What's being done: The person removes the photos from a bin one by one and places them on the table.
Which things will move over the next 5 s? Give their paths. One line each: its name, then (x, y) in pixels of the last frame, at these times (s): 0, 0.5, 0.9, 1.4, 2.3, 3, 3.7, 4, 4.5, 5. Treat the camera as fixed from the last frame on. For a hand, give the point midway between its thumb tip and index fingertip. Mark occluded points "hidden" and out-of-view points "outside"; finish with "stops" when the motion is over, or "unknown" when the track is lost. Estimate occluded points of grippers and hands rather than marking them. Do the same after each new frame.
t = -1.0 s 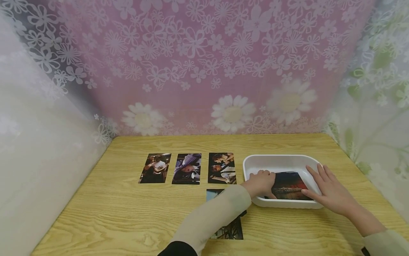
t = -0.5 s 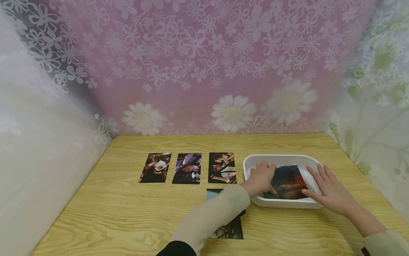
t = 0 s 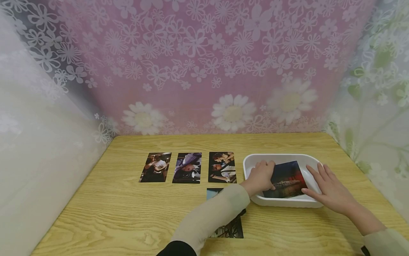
photo of a ship at sunset: (283, 179) (283, 174) (276, 155) (257, 150) (186, 191) (180, 207) stops
left hand: (280, 178) (278, 162) (266, 147) (242, 148) (177, 199) (170, 215) (171, 217) (176, 210) (212, 175) (257, 161)

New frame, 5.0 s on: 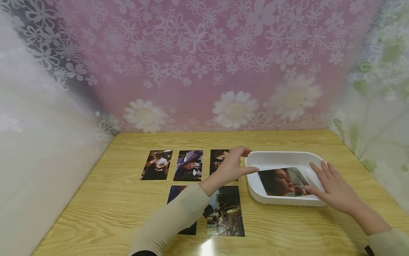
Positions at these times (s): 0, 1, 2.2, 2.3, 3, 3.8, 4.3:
close-up photo of a woman's face: (284, 182) (286, 182) (286, 180) (287, 180) (273, 159) (184, 172) (150, 189)
left hand: (259, 160) (288, 177) (282, 174) (282, 171) (263, 150) (174, 171) (139, 194)

